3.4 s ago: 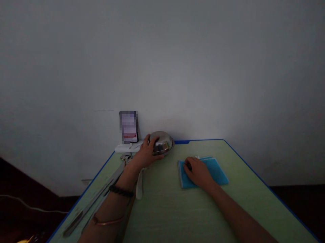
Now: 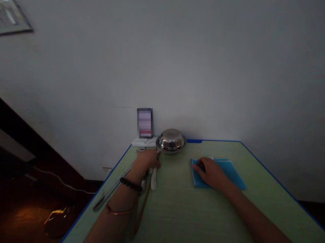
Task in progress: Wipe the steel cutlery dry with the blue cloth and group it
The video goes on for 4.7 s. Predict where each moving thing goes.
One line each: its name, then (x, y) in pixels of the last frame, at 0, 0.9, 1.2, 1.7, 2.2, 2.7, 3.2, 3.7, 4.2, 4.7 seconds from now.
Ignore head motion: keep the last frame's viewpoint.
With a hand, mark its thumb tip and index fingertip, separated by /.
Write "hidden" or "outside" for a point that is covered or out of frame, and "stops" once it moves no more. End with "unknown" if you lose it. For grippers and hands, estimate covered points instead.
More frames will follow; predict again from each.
blue cloth: (219, 173) (204, 134) (210, 116) (207, 121) (184, 128) (192, 127) (200, 130) (197, 128) (194, 125) (202, 122)
white-handled steel fork: (154, 175) (174, 148) (174, 148) (175, 139) (184, 138) (193, 138) (190, 136) (194, 140) (194, 138) (201, 141)
left hand: (159, 167)/(156, 162) (180, 133)/(179, 148) (180, 134)/(181, 144) (180, 134)/(179, 146) (189, 137)/(184, 149) (196, 139)/(195, 154) (190, 139)/(188, 152) (199, 146)/(197, 157) (197, 141)/(195, 157) (202, 144)/(199, 162)
right hand: (195, 165)/(198, 166) (225, 125)/(214, 128) (237, 102)/(217, 99) (220, 110)/(204, 111) (187, 129)/(188, 117) (203, 122)/(200, 131) (207, 121)/(203, 129) unknown

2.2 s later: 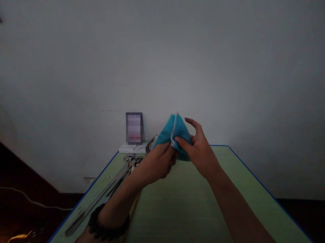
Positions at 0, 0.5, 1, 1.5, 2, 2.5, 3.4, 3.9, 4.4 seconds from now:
blue cloth: (175, 136) (183, 136) (191, 139) (188, 136) (185, 134) (192, 130) (195, 141) (182, 143) (186, 140)
white-handled steel fork: (173, 148) (183, 148) (180, 146) (184, 149) (184, 148) (190, 151) (184, 151) (180, 155) (177, 159)
left hand: (180, 146)/(175, 159) (187, 149)/(186, 163) (181, 148)/(178, 162) (189, 156)/(187, 167) (187, 150)/(185, 167) (192, 154)/(189, 173) (185, 152)/(179, 169) (182, 149)/(178, 160) (182, 153)/(181, 160)
right hand: (178, 138)/(179, 125) (194, 131)/(191, 139) (197, 129)/(193, 137) unknown

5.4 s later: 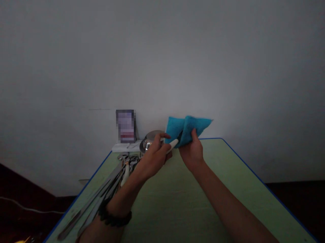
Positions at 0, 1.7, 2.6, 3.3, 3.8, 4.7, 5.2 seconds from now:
blue cloth: (186, 130) hidden (183, 129) (191, 129) (195, 125) (185, 135) (195, 126)
white-handled steel fork: (173, 144) (172, 134) (181, 146) (183, 141) (170, 129) (167, 136) (164, 131)
left hand: (169, 145)/(170, 139) (167, 136)/(168, 142) (184, 147)/(182, 146) (183, 144)/(182, 148) (169, 134)/(168, 136) (167, 141)/(168, 144) (163, 141)/(168, 138)

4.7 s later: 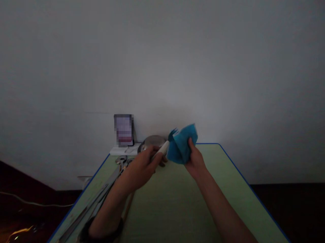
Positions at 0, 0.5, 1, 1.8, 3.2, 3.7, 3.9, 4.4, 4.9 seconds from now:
blue cloth: (182, 144) (192, 137) (176, 148) (172, 176) (170, 172) (184, 168) (174, 169) (169, 190) (172, 191)
white-handled steel fork: (164, 148) (162, 143) (150, 141) hidden (159, 150) (154, 152) (154, 153) (158, 153) (158, 154)
left hand: (164, 154)/(165, 155) (161, 154)/(166, 149) (162, 148)/(161, 149) (165, 153)/(166, 155) (158, 144)/(157, 149) (147, 141)/(144, 152) (155, 146)/(151, 156) (156, 144)/(154, 154) (154, 143)/(151, 155)
right hand: (189, 139)/(180, 138) (200, 136)/(193, 132) (183, 146)/(177, 147) (171, 167)/(173, 170) (173, 168)/(169, 166) (185, 164)/(175, 161) (181, 161)/(171, 154) (164, 168)/(170, 177) (166, 169)/(173, 176)

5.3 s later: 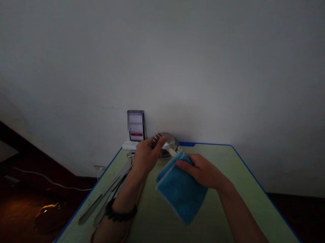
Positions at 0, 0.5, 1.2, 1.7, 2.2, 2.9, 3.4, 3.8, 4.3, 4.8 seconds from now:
blue cloth: (182, 188) (179, 186) (193, 148) (183, 144) (188, 144) (190, 146) (190, 171) (185, 184) stops
white-handled steel fork: (170, 151) (165, 144) (165, 143) (181, 150) (185, 152) (186, 153) (180, 147) (185, 157) (222, 155) (233, 151)
left hand: (166, 138)/(163, 150) (163, 134)/(163, 143) (169, 142)/(171, 152) (184, 155)/(185, 160) (188, 155)/(188, 165) (189, 157)/(187, 168) (180, 151)/(179, 159) (187, 155)/(185, 165) (200, 171)/(199, 169) (199, 175)/(198, 174)
right hand: (177, 163)/(184, 172) (176, 162)/(177, 167) (202, 137)/(196, 142) (188, 142)/(191, 133) (193, 141)/(192, 149) (196, 139)/(196, 152) (185, 163)/(188, 168) (188, 150)/(182, 149) (219, 146)/(219, 152) (232, 151)/(234, 152)

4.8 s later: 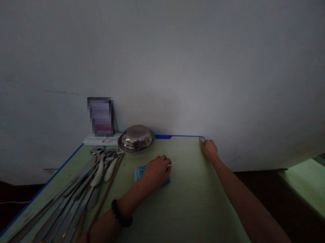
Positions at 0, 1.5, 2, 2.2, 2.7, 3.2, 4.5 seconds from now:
blue cloth: (150, 175) (142, 183) (145, 185) (144, 180) (147, 179) (155, 170) (152, 133)
white-handled steel utensil: (98, 172) (98, 172) (94, 179) (92, 178) (125, 175) (120, 175) (154, 150)
left hand: (171, 166)/(171, 166) (108, 159)/(99, 163) (103, 166)/(96, 173) (101, 161)/(95, 172) (128, 167)/(113, 177) (120, 183)/(113, 187) (158, 153)/(155, 164)
right hand: (202, 142)/(204, 143) (152, 186)/(149, 169) (151, 182)/(151, 172) (149, 176)/(151, 167) (153, 177)/(155, 170) (160, 168)/(161, 161) (162, 137)/(162, 136)

